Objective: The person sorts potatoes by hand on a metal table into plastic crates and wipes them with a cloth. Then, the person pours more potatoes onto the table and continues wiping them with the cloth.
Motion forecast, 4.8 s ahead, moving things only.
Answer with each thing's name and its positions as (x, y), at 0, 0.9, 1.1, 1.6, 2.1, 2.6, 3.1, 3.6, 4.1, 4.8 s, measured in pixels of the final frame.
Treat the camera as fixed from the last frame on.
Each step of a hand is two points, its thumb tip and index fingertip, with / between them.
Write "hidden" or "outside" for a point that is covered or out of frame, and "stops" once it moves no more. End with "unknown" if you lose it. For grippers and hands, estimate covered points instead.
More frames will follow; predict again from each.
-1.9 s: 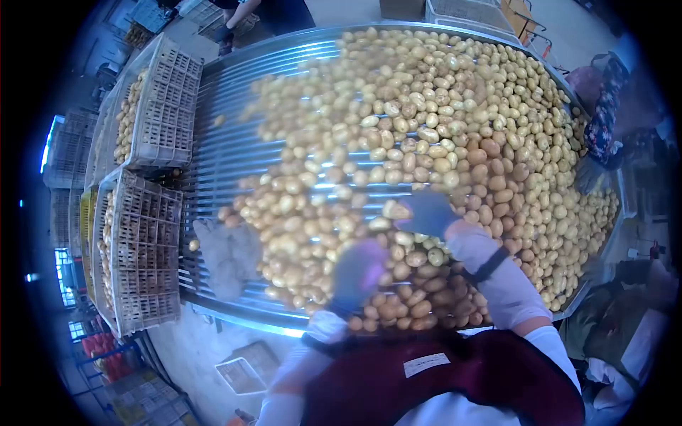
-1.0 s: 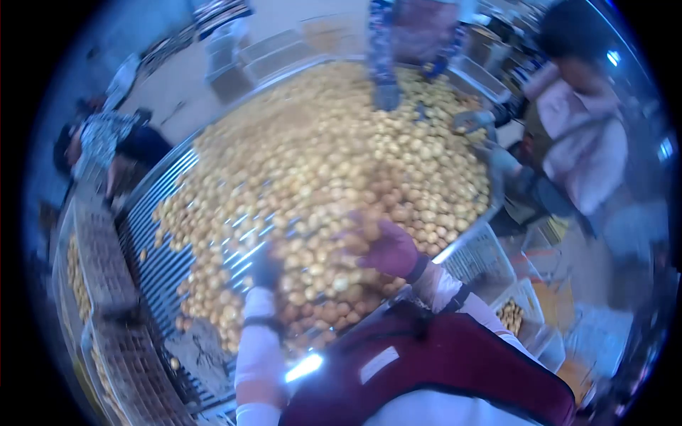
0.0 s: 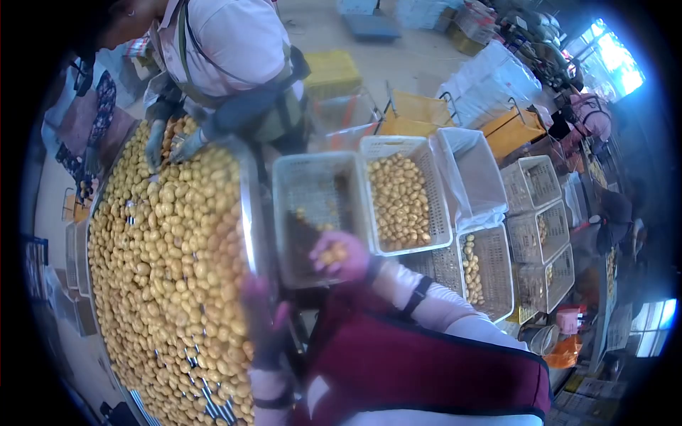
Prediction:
handful of yellow potatoes: hidden hidden hidden hidden (418, 235) (465, 223) hidden hidden hidden hidden
left hand: (276, 306)/(259, 282) (280, 301)/(255, 278) (278, 299)/(253, 277) (273, 314)/(238, 289) (273, 307)/(250, 282) (275, 310)/(247, 284) (284, 293)/(252, 284) (270, 305)/(249, 279) (275, 300)/(249, 277) (285, 387)/(252, 385)
right hand: (328, 241)/(321, 247) (418, 259)/(419, 257) (421, 244)/(426, 240) (406, 238)/(412, 234) (410, 231)/(419, 231) (457, 224)/(466, 214) (406, 198)/(408, 193) (389, 212)/(388, 206) (399, 225)/(404, 214) (333, 285)/(332, 263)

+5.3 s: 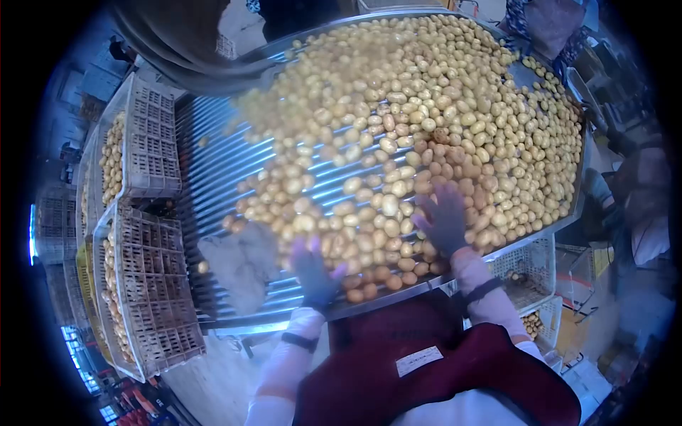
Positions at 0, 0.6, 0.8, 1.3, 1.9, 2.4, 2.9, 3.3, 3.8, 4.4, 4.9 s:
handful of yellow potatoes: hidden hidden hidden hidden (379, 241) (409, 231) (428, 237) (478, 237) (557, 315) hidden hidden
left hand: (345, 265)/(315, 239) (347, 257)/(330, 238) (322, 262)/(303, 252) (368, 240)/(361, 229) (328, 289)/(321, 280) (337, 276)/(329, 267) (358, 260)/(363, 250) (461, 251)/(454, 217) (526, 280)/(536, 269) (397, 227)/(379, 202) (402, 189)/(386, 171)
right hand: (418, 218)/(422, 195) (435, 199)/(429, 185) (406, 254)/(401, 247) (417, 251)/(415, 242) (380, 239)/(373, 230) (398, 218)/(389, 234) (427, 216)/(403, 226) (496, 223)/(464, 215) (554, 312)/(550, 310) (523, 234)/(542, 225) (489, 158)/(500, 142)

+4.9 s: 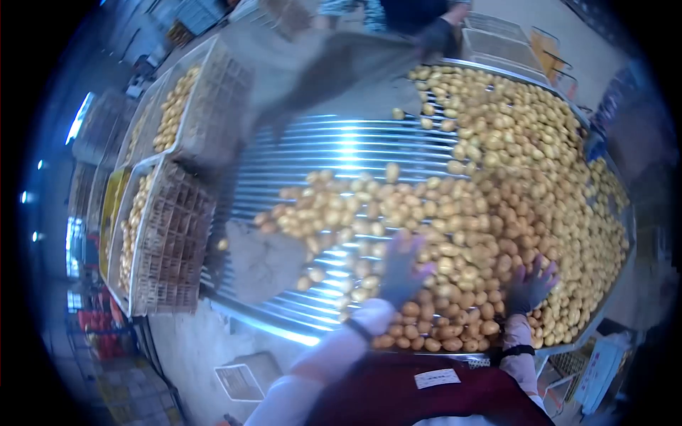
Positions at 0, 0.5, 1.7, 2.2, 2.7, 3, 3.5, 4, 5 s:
grey wiping cloth: (261, 261) (270, 259) (283, 208) (420, 180) (382, 198) stops
left hand: (427, 269)/(420, 245) (256, 247)/(240, 250) (281, 199)/(271, 195) (474, 195)/(474, 173) (332, 235)/(323, 221) (339, 275)/(330, 257) (418, 246)/(427, 232) (390, 255)/(397, 242) (364, 272)/(363, 255)
right hand: (523, 267)/(540, 256) (523, 267)/(541, 255) (524, 268)/(540, 257) (525, 270)/(542, 258) (490, 275)/(498, 254) (503, 256)/(512, 235) (442, 258)/(440, 253) (493, 293)/(506, 284) (491, 236)/(495, 233)

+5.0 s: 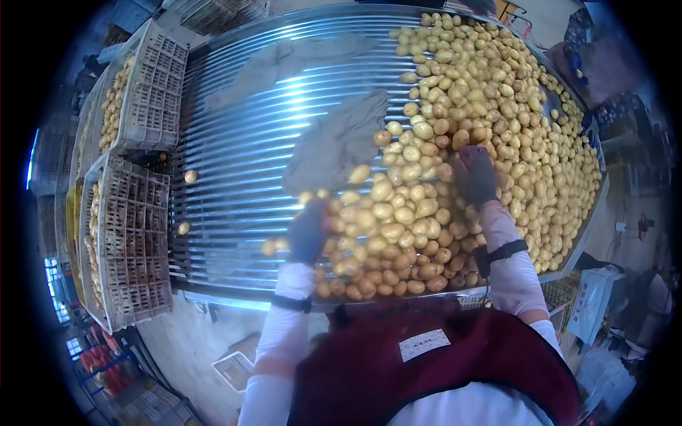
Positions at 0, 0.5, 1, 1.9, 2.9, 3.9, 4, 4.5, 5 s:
handful of yellow potatoes: hidden hidden (410, 269) (502, 329) (466, 370) hidden hidden hidden hidden
left hand: (329, 221)/(324, 203) (298, 225)/(312, 220) (339, 293)/(341, 284) (507, 311)/(513, 307) (422, 254)/(431, 228) (417, 250)/(412, 219) (417, 249)/(412, 219) (421, 239)/(420, 209) (449, 151)/(450, 140)
right hand: (458, 163)/(462, 159) (348, 276)/(340, 268) (416, 246)/(383, 253) (523, 331)/(520, 315) (477, 366)/(477, 363) (547, 141)/(556, 131) (518, 165)/(523, 150) (496, 126)/(498, 110) (492, 192)/(498, 185)

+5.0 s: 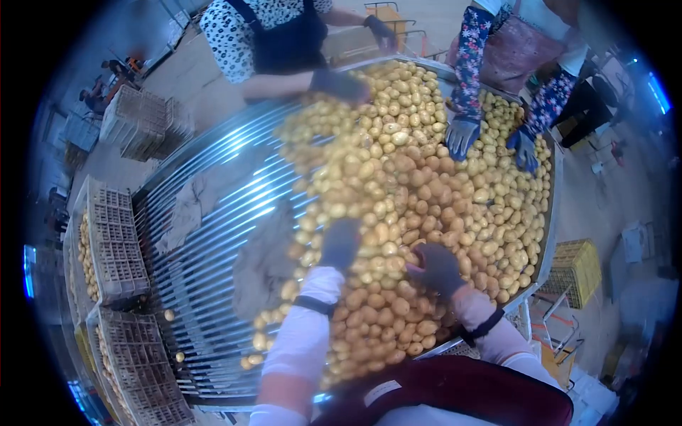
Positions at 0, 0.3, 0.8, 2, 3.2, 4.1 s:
handful of yellow potatoes: (413, 260) (450, 218) hidden (514, 408) hidden hidden
left hand: (359, 236)/(357, 224) (361, 238)/(358, 230) (340, 282)/(346, 261) (369, 339)/(362, 310) (388, 329)/(383, 303) (387, 328)/(385, 304)
right hand: (411, 263)/(416, 251) (446, 219)/(455, 208) (358, 218)/(351, 204) (525, 404)/(524, 396) (427, 257)/(429, 241) (448, 203)/(452, 195)

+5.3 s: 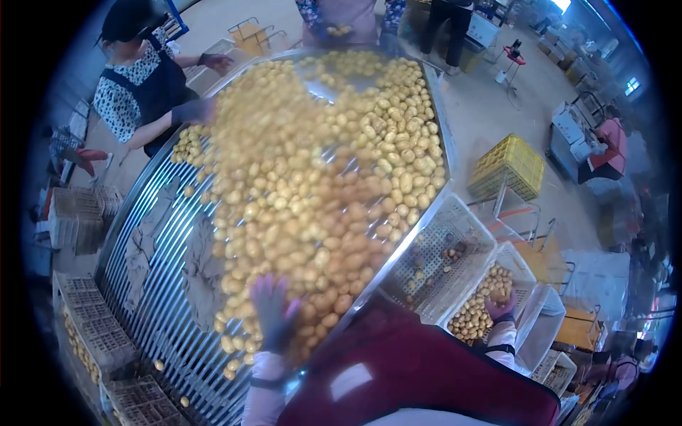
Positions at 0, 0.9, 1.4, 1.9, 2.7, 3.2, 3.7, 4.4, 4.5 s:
handful of yellow potatoes: hidden hidden hidden hidden (345, 226) (303, 291) (492, 286) hidden hidden
left hand: (301, 303)/(284, 280) (309, 265)/(295, 247) (326, 264)/(317, 246) (258, 261)/(242, 243) (276, 264)/(266, 255) (280, 273)/(286, 265) (249, 309)/(251, 296) (281, 334)/(258, 311) (280, 319)/(260, 298)
right hand: (504, 287)/(510, 284) (327, 179)/(327, 168) (315, 170)/(314, 167) (254, 231)/(245, 230) (339, 221)/(334, 212) (305, 268)/(289, 273) (484, 283)/(492, 274) (331, 247)/(319, 232) (326, 231)/(320, 219)

